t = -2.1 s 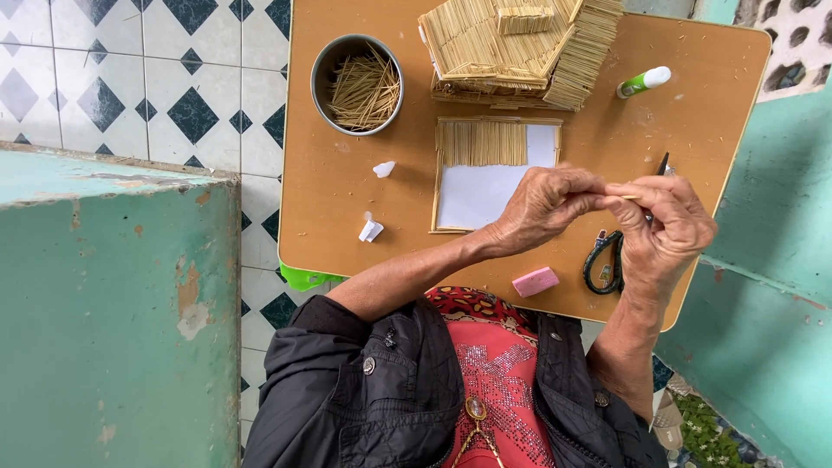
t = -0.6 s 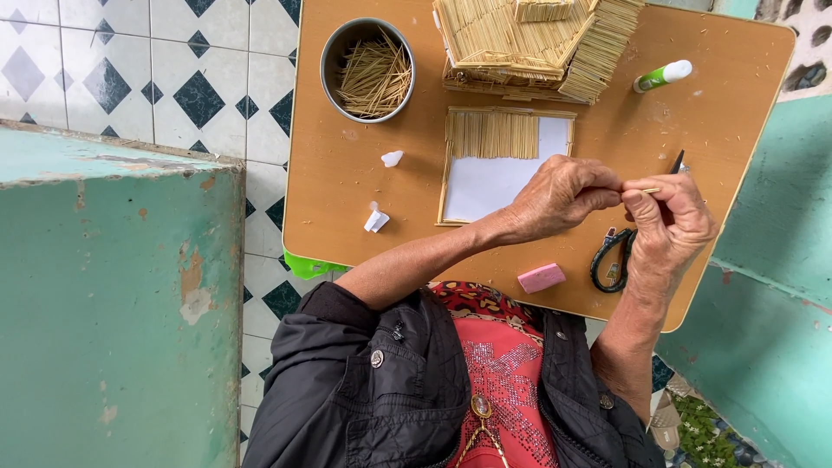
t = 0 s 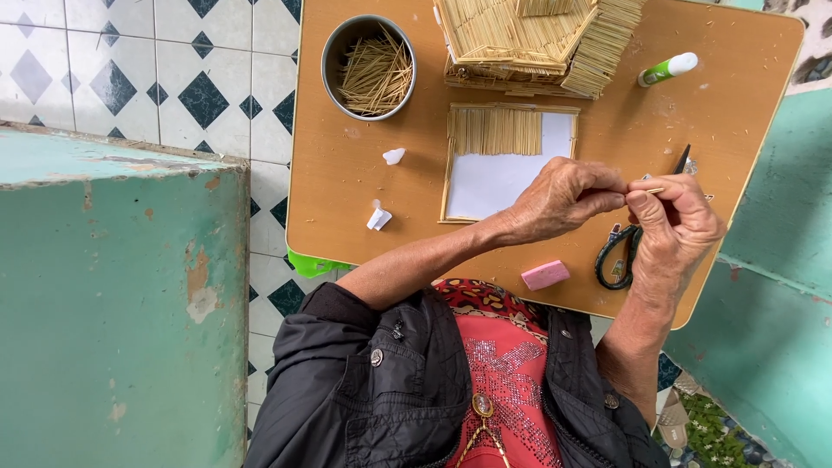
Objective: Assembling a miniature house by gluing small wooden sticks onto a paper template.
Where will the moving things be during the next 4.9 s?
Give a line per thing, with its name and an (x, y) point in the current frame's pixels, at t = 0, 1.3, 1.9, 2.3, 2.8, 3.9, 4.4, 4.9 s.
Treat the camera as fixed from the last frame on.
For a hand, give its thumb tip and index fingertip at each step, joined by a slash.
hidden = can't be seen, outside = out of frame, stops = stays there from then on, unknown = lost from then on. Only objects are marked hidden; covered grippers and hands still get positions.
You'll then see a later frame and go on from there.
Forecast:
small bunch of thin wooden sticks: (641, 191) (630, 194) (594, 132) (590, 131) (606, 135) outside outside outside
black scissors: (633, 231) (633, 231) (656, 225) (657, 220) (766, 220) (733, 65) (729, 69) (740, 76)
left hand: (625, 199)/(624, 201) (615, 202)/(617, 200) (585, 146)/(592, 150) (583, 144)/(589, 145) (589, 149)/(604, 150) outside outside (676, 4)/outside
right hand: (634, 183)/(635, 188) (624, 186)/(628, 192) (645, 236)/(672, 236) (625, 254)/(672, 238) (699, 267)/(733, 201) (703, 133)/(716, 49) (676, 117)/(721, 46) (683, 108)/(730, 50)

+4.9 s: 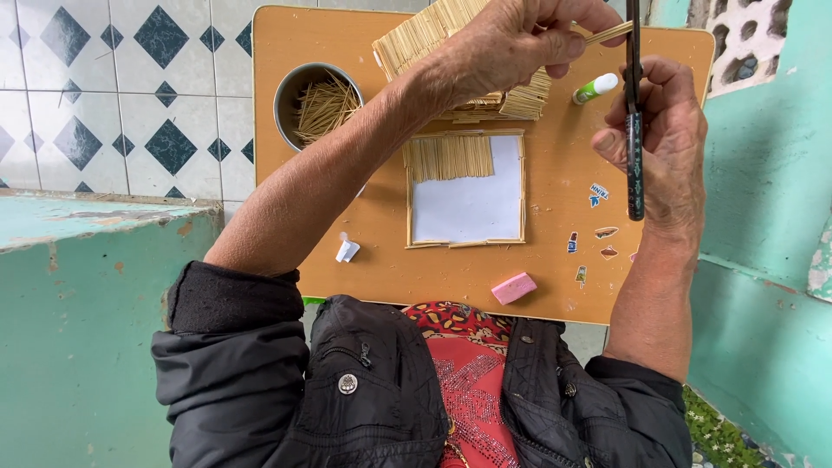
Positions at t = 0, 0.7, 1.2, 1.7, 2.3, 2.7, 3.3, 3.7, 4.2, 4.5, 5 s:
small bunch of thin wooden sticks: (603, 35) (629, 41) (632, 53) (616, 44) (617, 54) (620, 82) (579, 118) (556, 139) (549, 106) (535, 107) (525, 121)
black scissors: (634, 101) (658, 100) (724, 86) (653, 110) (657, 115) (719, 100) (596, 156) (623, 142) (609, 136) (589, 127) (594, 147)
left hand: (577, 41)/(616, 32) (600, 47)/(643, 48) (602, 63)/(623, 69) (593, 54)/(628, 42) (599, 67)/(633, 68) (589, 89)/(615, 98) (549, 154)/(553, 170) (543, 149)/(566, 110) (551, 121)/(550, 104) (540, 117)/(544, 118) (529, 124)/(535, 128)
right hand: (596, 131)/(630, 76) (630, 132)/(633, 94) (669, 102)/(693, 70) (609, 138)/(643, 93) (606, 147)/(641, 104) (662, 107)/(688, 93) (557, 178)/(586, 141) (553, 159)/(588, 138) (536, 128)/(578, 118) (527, 130)/(558, 117) (576, 193)/(573, 139)

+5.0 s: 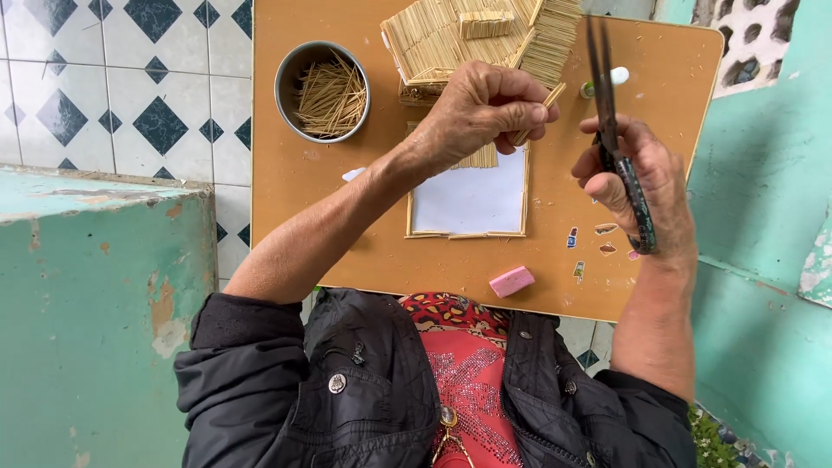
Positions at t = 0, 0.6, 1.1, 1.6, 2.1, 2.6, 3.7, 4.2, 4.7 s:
small bunch of thin wooden sticks: (542, 109) (534, 115) (532, 118) (549, 117) (615, 120) (597, 103) (458, 171) (509, 189) (488, 183)
black scissors: (610, 139) (587, 147) (585, 146) (595, 149) (652, 154) (700, 162) (599, 197) (588, 192) (588, 192)
left hand: (546, 113)/(551, 118) (538, 118)/(543, 123) (539, 119)/(548, 121) (551, 123)/(560, 127) (617, 127)/(630, 131) (586, 114)/(595, 122) (464, 175)/(468, 169) (512, 200)/(516, 192) (494, 194)/(496, 183)
right hand: (591, 185)/(587, 131) (563, 207)/(574, 135) (558, 203)/(575, 133) (571, 174)/(584, 139) (636, 175)/(626, 166) (645, 178)/(691, 153) (586, 226)/(623, 199) (511, 188)/(525, 175) (493, 168)/(498, 173)

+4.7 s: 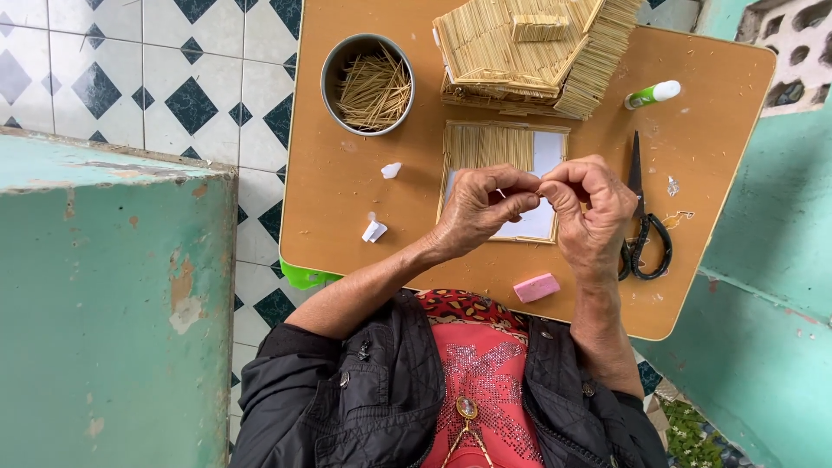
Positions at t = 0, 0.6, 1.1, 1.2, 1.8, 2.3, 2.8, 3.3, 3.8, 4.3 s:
small bunch of thin wooden sticks: (537, 189) (543, 186) (540, 183) (538, 181) (540, 176) (525, 173) (531, 193) (537, 188) (548, 185) (560, 182)
pink rectangular block: (536, 287) (536, 287) (536, 287) (536, 287) (536, 287) (532, 289) (599, 185) (580, 178) (567, 195) (645, 158)
left hand: (542, 199)/(544, 189) (543, 196)/(544, 189) (542, 192)/(541, 185) (540, 191)/(540, 184) (537, 186)/(543, 184) (527, 180)/(532, 181) (533, 199)/(536, 195) (538, 194)/(541, 185) (566, 196)/(575, 190) (555, 190)/(563, 189)
right hand: (545, 173)/(548, 179) (546, 176)/(551, 183) (544, 172)/(549, 180) (541, 173)/(548, 183) (540, 168)/(550, 175) (543, 295)/(537, 279) (586, 192)/(603, 198) (575, 177)/(585, 179) (579, 186)/(594, 195) (635, 159)/(664, 140)

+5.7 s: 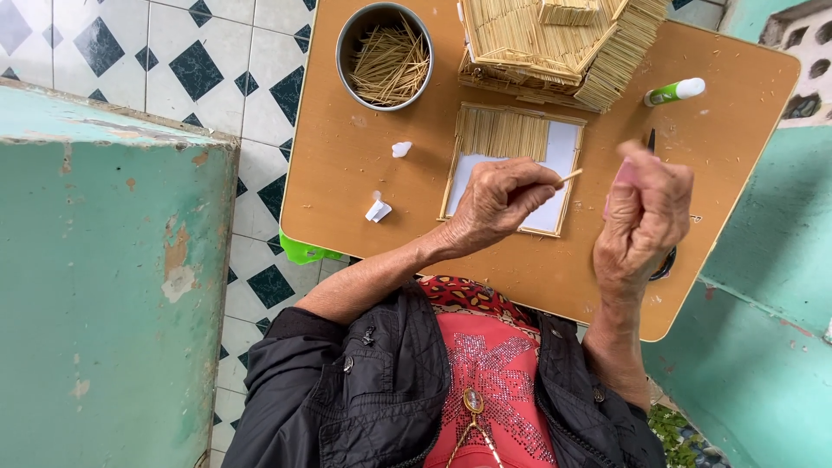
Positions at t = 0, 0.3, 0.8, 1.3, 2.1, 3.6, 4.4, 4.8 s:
small bunch of thin wooden sticks: (563, 179) (562, 187) (562, 183) (565, 187) (539, 173) hidden (520, 166) (547, 198)
pink rectangular block: (628, 173) (637, 178) (587, 190) (638, 180) (618, 204) (550, 197) (580, 229) (579, 232)
left hand: (557, 189)/(561, 187) (553, 190)/(555, 190) (552, 186)/(562, 188) (550, 189)/(561, 193) (531, 178)/(541, 182) (542, 195)/(550, 195) (510, 174)/(519, 180) (539, 208)/(548, 212)
right hand: (621, 178)/(626, 157) (618, 172)/(634, 163) (586, 186)/(609, 170) (605, 179)/(629, 164) (622, 197)/(658, 178) (556, 197)/(567, 183) (584, 217)/(588, 213) (557, 197)/(562, 199)

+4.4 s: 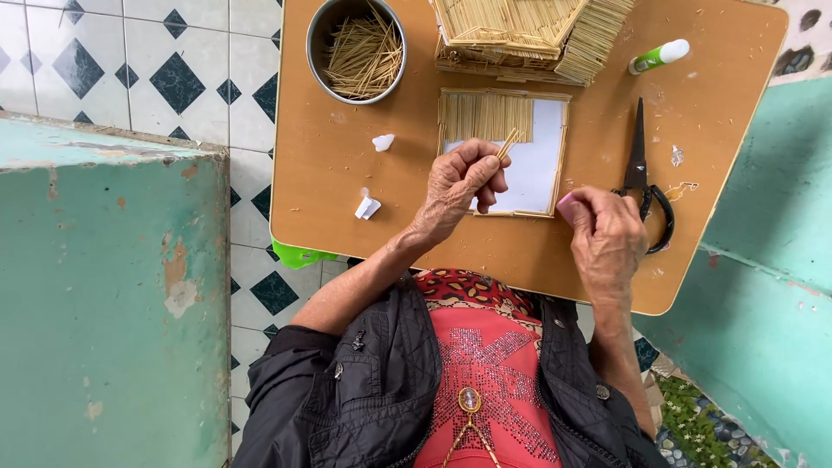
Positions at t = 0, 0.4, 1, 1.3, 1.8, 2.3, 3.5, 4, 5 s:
small bunch of thin wooden sticks: (504, 148) (535, 178) (508, 175) (509, 184) (528, 194) stops
green and white glue stick: (659, 56) (659, 56) (659, 56) (679, 55) (586, 126) (558, 109) (551, 113) (549, 129) (552, 96)
left hand: (494, 157)/(505, 163) (527, 189)/(537, 193) (498, 186)/(508, 192) (499, 188)/(507, 192) (516, 190)/(516, 196) (512, 188)/(510, 192) (507, 185)/(509, 193) (508, 186)/(509, 193) (490, 187)/(506, 191)
right hand: (575, 195)/(579, 190) (544, 176)/(550, 178) (647, 87)/(688, 63) (670, 57)/(678, 55) (584, 124)/(602, 115) (543, 110)/(560, 97) (532, 116)/(550, 102) (532, 132)/(549, 120) (536, 92)/(553, 85)

